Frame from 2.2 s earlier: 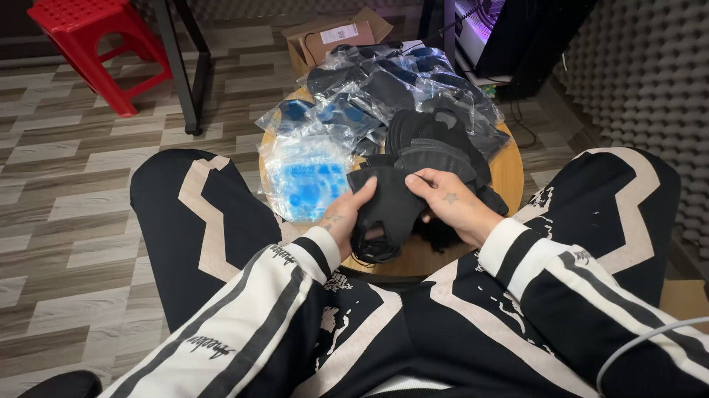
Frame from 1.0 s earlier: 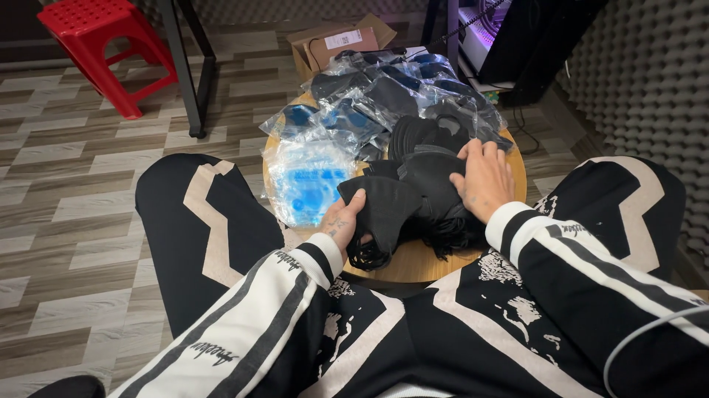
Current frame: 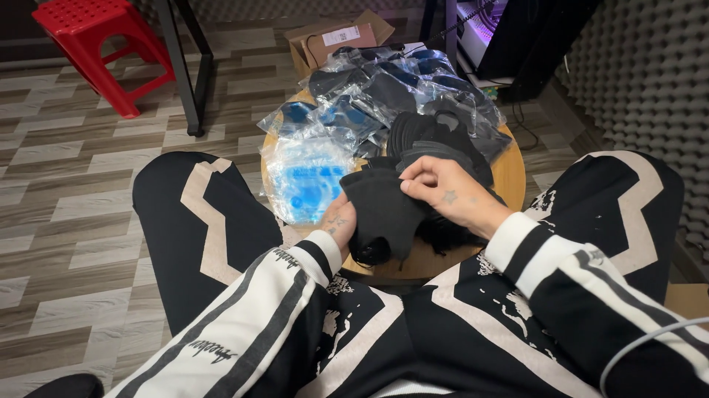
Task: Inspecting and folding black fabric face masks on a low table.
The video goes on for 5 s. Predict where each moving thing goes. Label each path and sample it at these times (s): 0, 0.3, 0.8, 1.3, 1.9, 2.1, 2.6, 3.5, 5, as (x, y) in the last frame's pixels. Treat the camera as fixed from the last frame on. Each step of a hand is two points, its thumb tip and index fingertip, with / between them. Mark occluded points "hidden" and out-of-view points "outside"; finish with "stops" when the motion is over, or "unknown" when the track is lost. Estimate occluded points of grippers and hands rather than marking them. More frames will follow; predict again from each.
black face mask: hidden hidden hidden hidden hidden hidden (428, 179) (434, 176) (387, 203)
left hand: (372, 182)/(362, 184) (372, 184)/(369, 189) (374, 174)/(364, 193) (347, 160)/(367, 152) (371, 181)/(374, 189) (361, 182)/(355, 196) (357, 185)/(352, 196) (355, 184)/(352, 196) (354, 165)/(363, 187)
right hand: (407, 188)/(403, 182) (413, 185)/(415, 181) (411, 185)/(414, 179) (411, 179)/(402, 192) (404, 181)/(404, 187) (413, 185)/(415, 185) (444, 178)/(454, 154) (458, 161)/(458, 155) (413, 185)/(415, 181)

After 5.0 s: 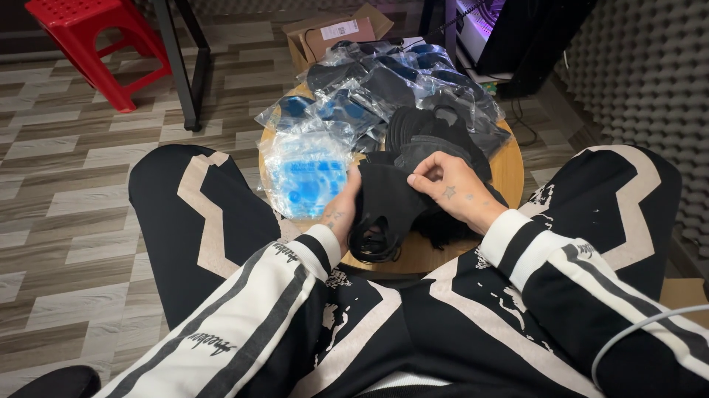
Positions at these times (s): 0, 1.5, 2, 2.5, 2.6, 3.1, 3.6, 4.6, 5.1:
stack of black face masks: (382, 206) (377, 202) (379, 203) (375, 202) (373, 202) (367, 199) (382, 208) (385, 202) (389, 207)
black face mask: hidden hidden (429, 172) (434, 172) (434, 170) (424, 187) (389, 202) hidden hidden
left hand: (355, 160)/(364, 183) (354, 180)/(350, 192) (357, 180)/(352, 191) (356, 178)/(350, 190) (354, 180)/(350, 190) (351, 173)/(346, 181) (371, 176)/(368, 185) (348, 158)/(369, 152) (368, 163)/(375, 162)
right hand: (414, 181)/(416, 177) (423, 174)/(427, 173) (441, 186)/(454, 152) (451, 160)/(455, 150) (457, 153)/(457, 147) (447, 163)/(445, 157) (416, 183)/(419, 179) (413, 177)/(406, 195) (412, 180)/(409, 193)

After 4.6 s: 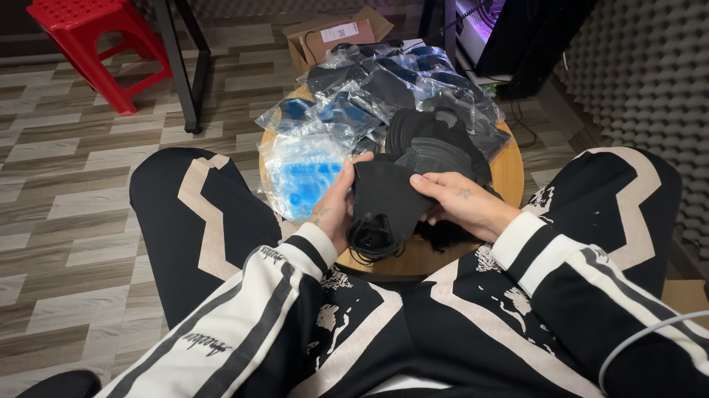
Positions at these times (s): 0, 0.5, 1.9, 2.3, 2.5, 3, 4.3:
stack of black face masks: (385, 202) (390, 208) (405, 188) (421, 175) stops
left hand: (349, 159)/(370, 153) (368, 163)/(376, 163) (379, 178)/(377, 176) (332, 170)/(320, 168) (314, 183)/(291, 178) (290, 177)/(268, 169) (311, 156)/(303, 154)
right hand: (414, 177)/(406, 196) (413, 181)/(410, 194) (413, 173)/(413, 179) (436, 164)/(434, 168) (441, 165)/(439, 169) stops

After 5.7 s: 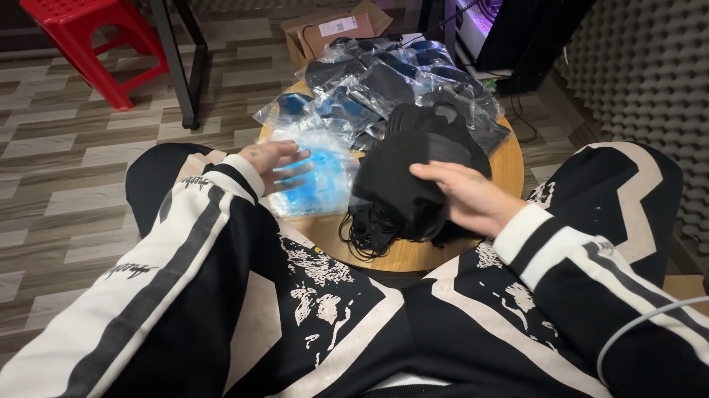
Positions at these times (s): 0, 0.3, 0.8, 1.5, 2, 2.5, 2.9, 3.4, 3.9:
stack of black face masks: (399, 182) (374, 188) (384, 184) (402, 180) (400, 199) (437, 143) (426, 144) (417, 160) (413, 164)
clear plastic bag: (311, 180) (309, 182) (318, 187) (334, 180) (351, 174) (368, 197) (372, 200) (389, 182) (397, 178)
left hand: (296, 148)/(292, 144) (301, 152)/(301, 156) (288, 128)/(279, 156) (333, 139)/(333, 145) (350, 141)/(350, 146) (363, 174)/(356, 166) (376, 177)/(367, 172) (393, 177)/(381, 161) (401, 171)/(379, 149)
right hand: (406, 164)/(422, 160) (387, 178)/(384, 171) (398, 173)/(392, 173) (416, 170)/(410, 163) (414, 192)/(408, 185) (450, 131)/(448, 131) (434, 141)/(430, 134) (429, 158)/(429, 153) (431, 173)/(433, 171)

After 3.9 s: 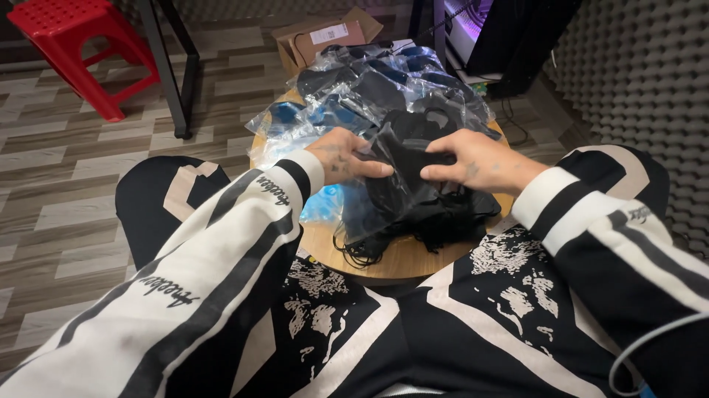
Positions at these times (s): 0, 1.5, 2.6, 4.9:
stack of black face masks: (405, 168) (376, 165) (375, 128) (381, 92)
clear plastic bag: (390, 182) (384, 164) (377, 122) (381, 90)
left hand: (393, 175)/(372, 154) (361, 160)/(348, 154) (360, 134)/(348, 141) (358, 200)/(350, 200)
right hand: (423, 176)/(426, 174) (438, 132)/(441, 141) (418, 183)/(412, 181) unknown

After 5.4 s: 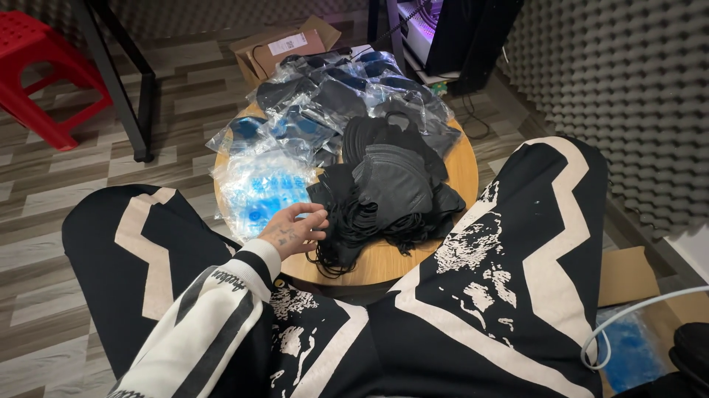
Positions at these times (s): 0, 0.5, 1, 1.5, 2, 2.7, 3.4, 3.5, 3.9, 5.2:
black face mask: (393, 186) (393, 186) (393, 186) (393, 186) (393, 186) (393, 186) (411, 172) (412, 175) (358, 216) (335, 220)
left hand: (324, 211)/(319, 210) (324, 212)/(319, 211) (325, 215)/(324, 213) (315, 205)/(310, 213) (291, 191)/(290, 228) (317, 198)/(310, 229) (323, 197)/(317, 223) (328, 193)/(324, 215) (368, 185)/(361, 192) (331, 209)/(318, 212)

